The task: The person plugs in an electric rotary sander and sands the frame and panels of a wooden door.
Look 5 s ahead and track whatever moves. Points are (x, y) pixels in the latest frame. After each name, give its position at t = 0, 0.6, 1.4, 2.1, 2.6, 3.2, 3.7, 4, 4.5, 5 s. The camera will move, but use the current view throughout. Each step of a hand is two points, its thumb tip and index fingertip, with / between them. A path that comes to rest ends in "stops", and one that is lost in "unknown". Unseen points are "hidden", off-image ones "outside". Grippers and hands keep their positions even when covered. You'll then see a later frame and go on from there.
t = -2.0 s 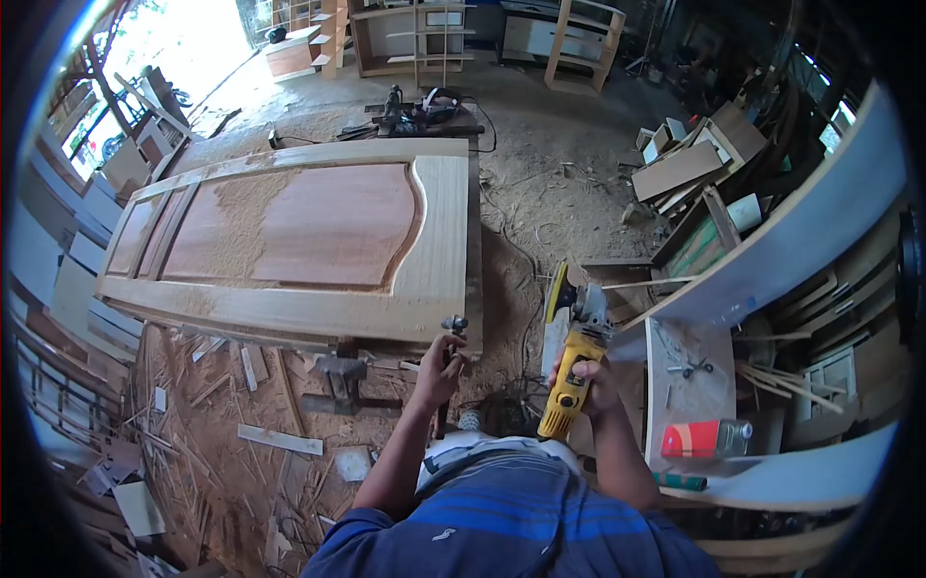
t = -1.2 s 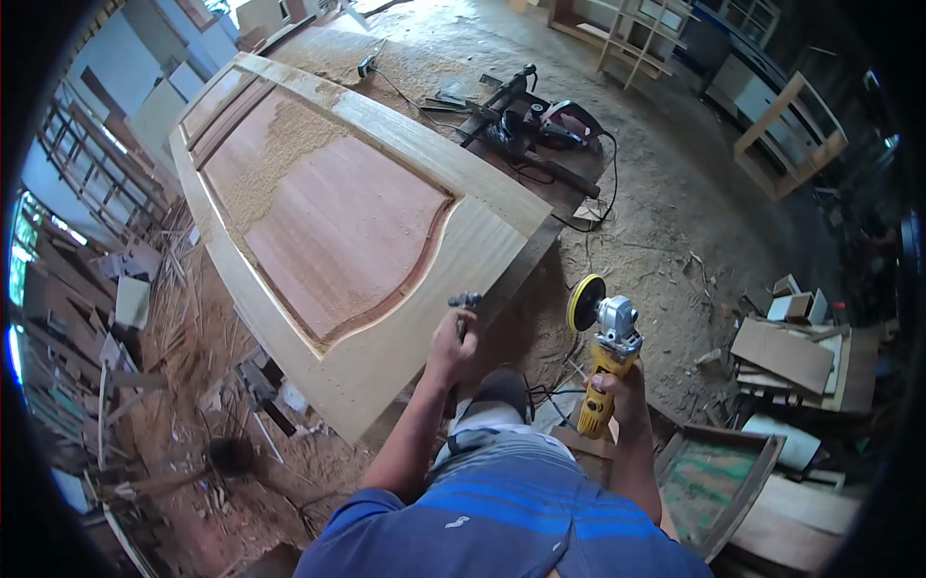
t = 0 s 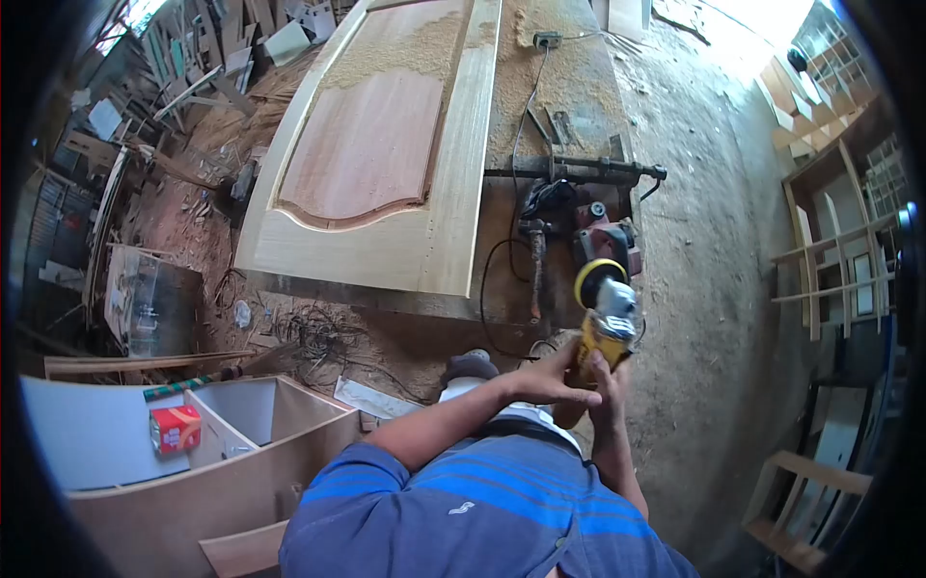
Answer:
yellow rotary sander: (602, 335) (611, 346) (792, 313) (749, 135) (695, 72) (621, 60) (593, 60) (588, 59) (588, 55) (587, 45)
extension socket block: (547, 39) (547, 39) (547, 39) (547, 39) (547, 39) (548, 41) (564, 63) (567, 52) (566, 58) (565, 62)
left hand: (594, 403)/(597, 333) (624, 386)/(625, 361) (793, 326)/(793, 315) (741, 131)/(753, 140) (700, 79)/(703, 79) (631, 62)/(626, 62) (597, 60)/(597, 60) (593, 58)/(593, 59) (599, 53)/(591, 56) (602, 43)/(590, 46)
right hand: (596, 354)/(606, 336) (727, 392)/(719, 379) (814, 322)/(813, 311) (763, 144)/(755, 101) (695, 82)/(675, 64) (569, 33)/(567, 29) (564, 45)/(565, 44) (580, 34)/(566, 29) (576, 41)/(575, 43) (574, 42)/(573, 46)

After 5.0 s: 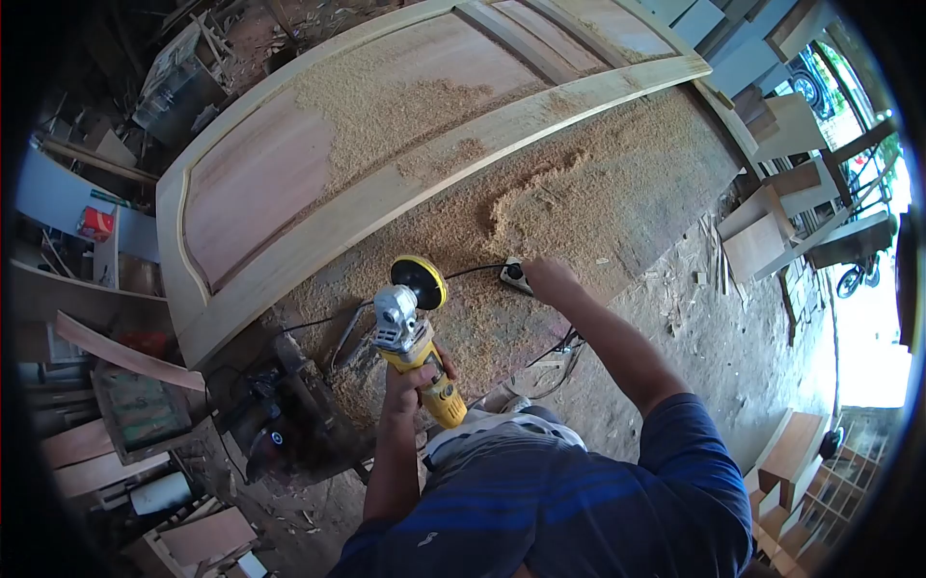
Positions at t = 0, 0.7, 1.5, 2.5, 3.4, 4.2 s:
yellow rotary sander: (414, 350) (503, 439) outside outside (609, 504) (474, 545)
claw hammer: (237, 420) (237, 420) (237, 420) (237, 420) hidden (229, 438)
extension socket block: (521, 277) (522, 280) (522, 280) (522, 280) (529, 342) (428, 475)
left hand: (430, 372)/(438, 348) (518, 463)/(507, 430) (485, 543)/(480, 533) (467, 503)/(466, 492) (511, 343)/(488, 323) (227, 457)/(224, 454)
right hand: (535, 278)/(532, 279) (495, 483)/(504, 435) outside outside (598, 519)/(606, 480) (462, 555)/(476, 525)

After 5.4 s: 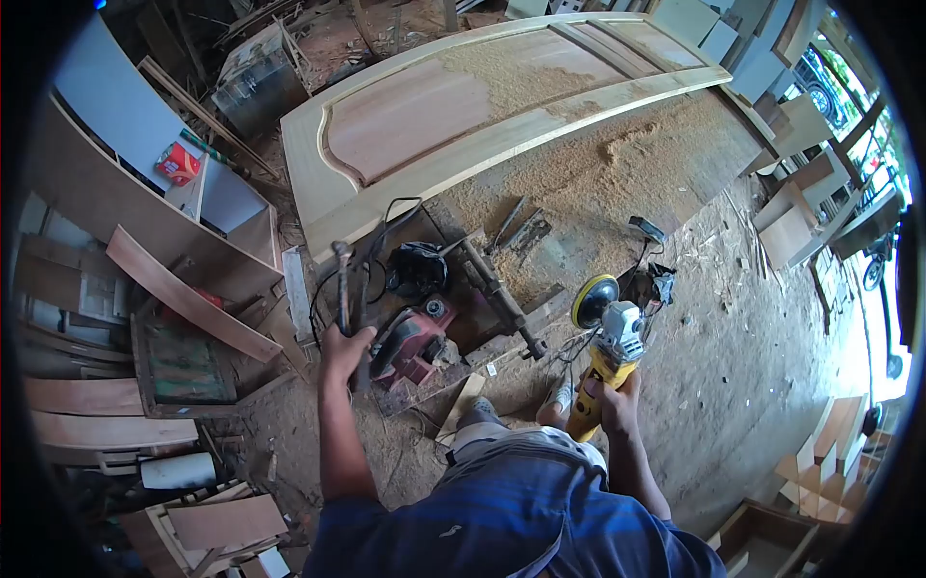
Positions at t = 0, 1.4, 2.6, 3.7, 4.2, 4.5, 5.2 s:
yellow rotary sander: (606, 364) (669, 364) (618, 403) (599, 443) (578, 463) (561, 448) (607, 446)
claw hammer: (344, 296) (547, 238) (559, 250) stops
red electric planer: (412, 342) (412, 342) (419, 337) (400, 531) (474, 437) (494, 410) (489, 415)
left hand: (370, 329)/(363, 330) (554, 271)/(532, 241) (413, 345)/(393, 338) (395, 543)/(374, 545) (480, 444)/(464, 437) (495, 418)/(486, 411) (533, 495)/(532, 501)
right hand: (590, 383)/(596, 358) (656, 382)/(656, 368) (605, 417)/(608, 401) (589, 466)/(587, 449) (569, 474)/(571, 461) (553, 455)/(556, 446) (598, 454)/(602, 441)

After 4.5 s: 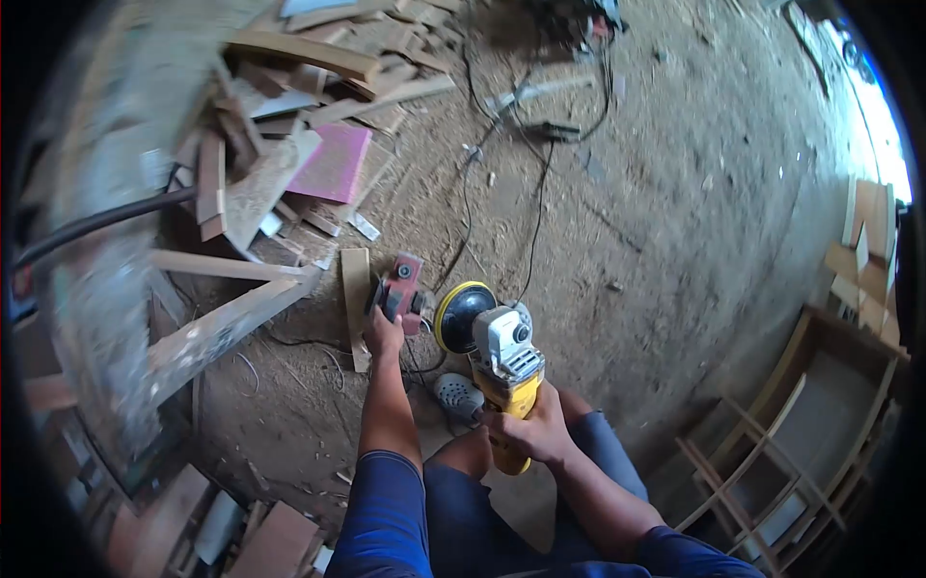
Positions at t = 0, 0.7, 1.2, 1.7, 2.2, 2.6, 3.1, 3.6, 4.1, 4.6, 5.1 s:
yellow rotary sander: (506, 383) (645, 462) hidden hidden hidden hidden hidden hidden hidden hidden hidden
extension socket block: (554, 131) (554, 131) (499, 416) outside hidden hidden hidden hidden hidden hidden hidden
left hand: (396, 315)/(376, 308) (474, 516)/(485, 515) (228, 576)/(224, 570) outside unknown
right hand: (487, 416)/(494, 376) (602, 529)/(618, 441) unknown

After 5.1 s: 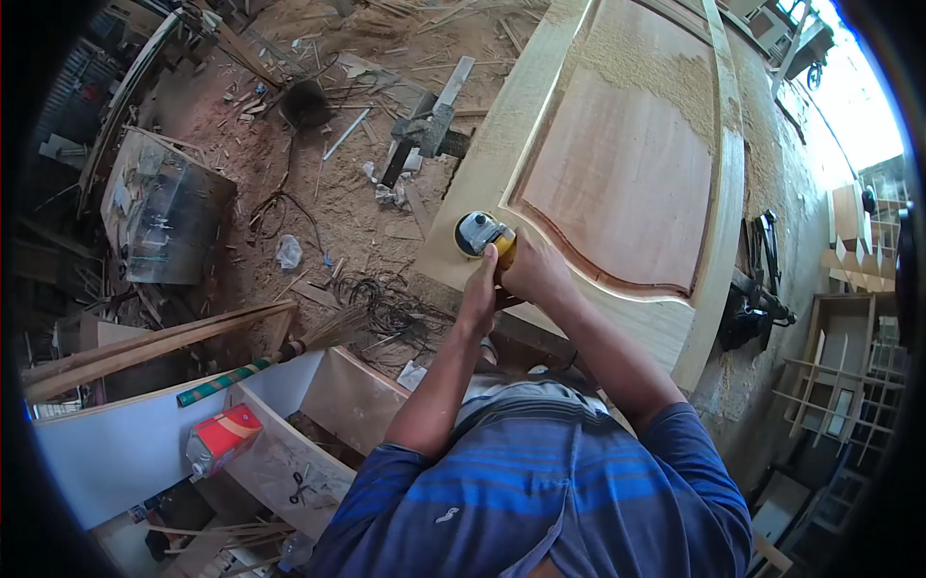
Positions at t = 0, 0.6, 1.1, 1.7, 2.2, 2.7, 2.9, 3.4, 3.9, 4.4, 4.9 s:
yellow rotary sander: (501, 249) (484, 271) (510, 208) (496, 207) (464, 250) (496, 164) (504, 151) (468, 246) (509, 238) (510, 244) (524, 259)
left hand: (486, 248)/(513, 253) (471, 276)/(500, 274) (502, 203)/(524, 216) (486, 201)/(508, 212) (448, 250)/(474, 250) (486, 156)/(510, 170) (493, 141)/(516, 160) (453, 245)/(480, 247) (500, 235)/(523, 239) (498, 243)/(522, 249) (513, 259)/(531, 258)
right hand: (502, 263)/(519, 245) (501, 294)/(509, 272) (517, 227)/(533, 211) (506, 224)/(519, 211) (480, 266)/(486, 245) (504, 176)/(518, 167) (504, 162)/(524, 158) (481, 264)/(491, 245) (517, 254)/(532, 240) (523, 264)/(534, 247) (538, 280)/(548, 264)

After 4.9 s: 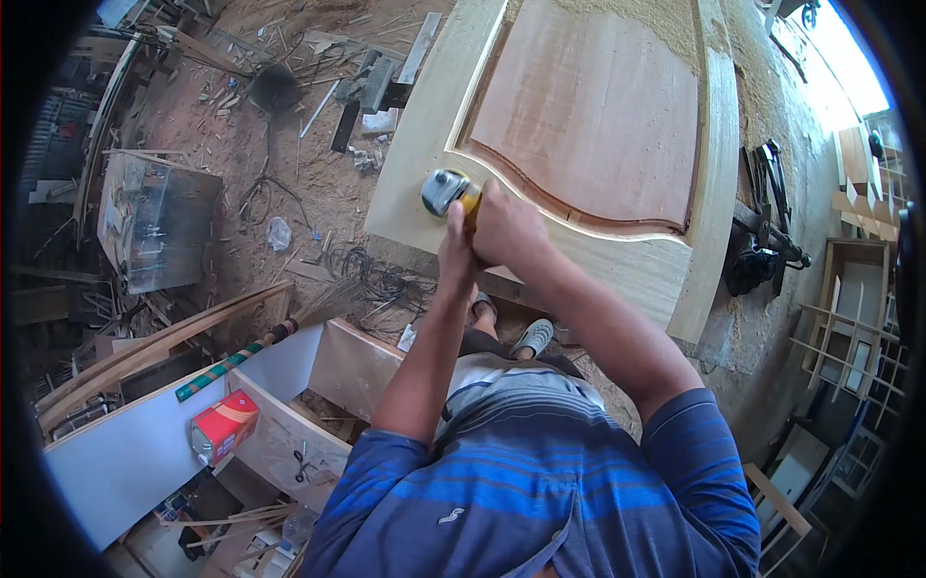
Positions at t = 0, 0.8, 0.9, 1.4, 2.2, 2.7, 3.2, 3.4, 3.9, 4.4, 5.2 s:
yellow rotary sander: (466, 202) (463, 259) (469, 244) (499, 167) (585, 264) (662, 293) (713, 294) (715, 295) (604, 270) (493, 192) (559, 248)
left hand: (450, 204)/(481, 201) (442, 262)/(482, 255) (451, 245)/(489, 241) (484, 162)/(511, 176) (575, 260)/(591, 268) (662, 285)/(661, 296) (720, 287)/(700, 313) (726, 287)/(703, 313) (598, 261)/(597, 289) (480, 182)/(505, 203) (551, 238)/(560, 270)
right hand: (482, 224)/(495, 205) (480, 277)/(489, 257) (486, 264)/(496, 244) (503, 189)/(523, 176) (580, 294)/(604, 274) (651, 316)/(677, 304) (700, 302)/(719, 302) (702, 300)/(720, 304) (598, 294)/(628, 284) (477, 214)/(516, 201) (544, 268)/(578, 265)

